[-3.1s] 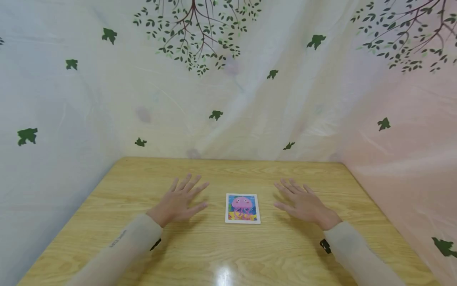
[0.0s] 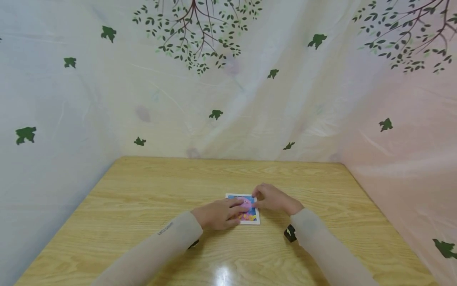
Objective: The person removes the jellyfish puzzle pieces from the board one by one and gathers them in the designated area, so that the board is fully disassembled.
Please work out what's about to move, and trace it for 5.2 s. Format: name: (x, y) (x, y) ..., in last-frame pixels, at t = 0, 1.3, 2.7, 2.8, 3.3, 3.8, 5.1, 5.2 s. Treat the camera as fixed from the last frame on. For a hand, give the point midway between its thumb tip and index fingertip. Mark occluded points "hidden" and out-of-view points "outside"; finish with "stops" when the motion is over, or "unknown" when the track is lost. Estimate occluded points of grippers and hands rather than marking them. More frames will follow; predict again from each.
blue and pink corner puzzle piece: (251, 199) (269, 196) (303, 200) stops
right hand: (253, 201) (270, 195) (302, 200) (302, 199) (298, 193) (289, 193) (250, 197) (248, 199)

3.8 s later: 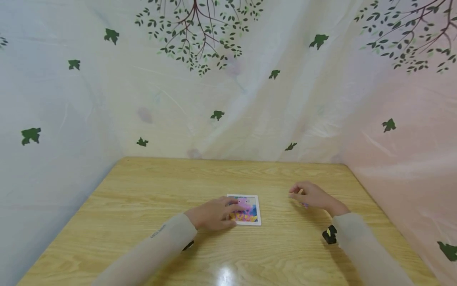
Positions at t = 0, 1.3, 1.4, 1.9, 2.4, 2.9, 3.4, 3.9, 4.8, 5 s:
pink jellyfish face puzzle piece: (243, 201) (243, 201) (243, 201) (243, 201) (243, 200) (242, 199) (250, 196) (277, 197) (290, 199) (291, 199)
right hand: (290, 194) (252, 198) (250, 199) (246, 201) (247, 201) (245, 198) (249, 196) (277, 196) (291, 198) (290, 198)

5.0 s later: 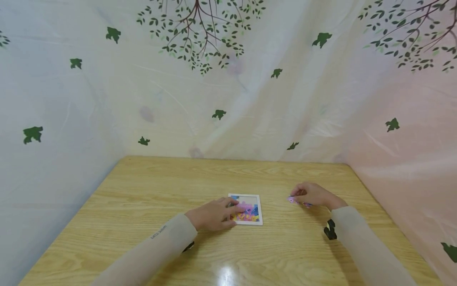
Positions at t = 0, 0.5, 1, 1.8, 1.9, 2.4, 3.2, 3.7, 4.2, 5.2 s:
light blue corner puzzle piece: (235, 198) (235, 198) (235, 198) (235, 198) (235, 198) (235, 200) (240, 197) (268, 196) (279, 198) (279, 199)
right hand: (292, 198) (289, 193) (273, 193) (240, 199) (238, 200) (236, 201) (239, 195) (266, 194) (278, 196) (270, 194)

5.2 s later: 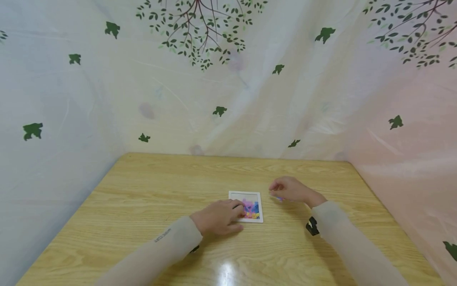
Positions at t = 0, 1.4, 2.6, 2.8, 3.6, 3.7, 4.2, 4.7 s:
purple and dark blue edge puzzle piece: (254, 207) (252, 205) (296, 203) (311, 207) (311, 211) stops
right hand: (271, 192) (254, 205) (295, 201) (310, 204) (309, 209) (308, 208) (306, 203) (285, 200)

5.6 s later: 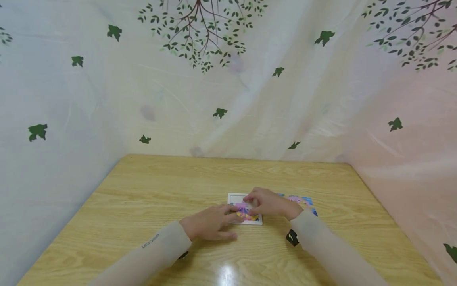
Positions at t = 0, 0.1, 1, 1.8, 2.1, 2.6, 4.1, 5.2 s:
pink tentacle center puzzle piece: (243, 207) (243, 207) (245, 204) (289, 202) (300, 208) (298, 209) stops
right hand: (246, 206) (246, 206) (247, 203) (291, 200) (299, 204) (297, 207) (271, 204) (240, 209)

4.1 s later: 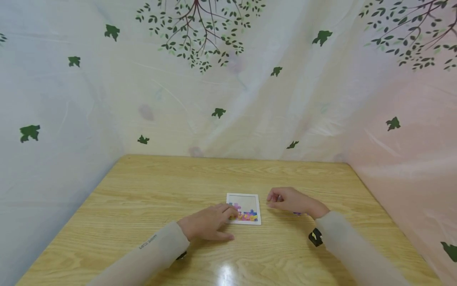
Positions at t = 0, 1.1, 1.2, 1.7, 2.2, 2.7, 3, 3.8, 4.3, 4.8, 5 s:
green and purple edge puzzle piece: (234, 205) (234, 205) (234, 205) (233, 207) (233, 206) (252, 203) (270, 204) (282, 208) stops
right hand: (270, 204) (238, 209) (238, 209) (237, 206) (235, 203) (253, 202) (271, 203) (283, 205) stops

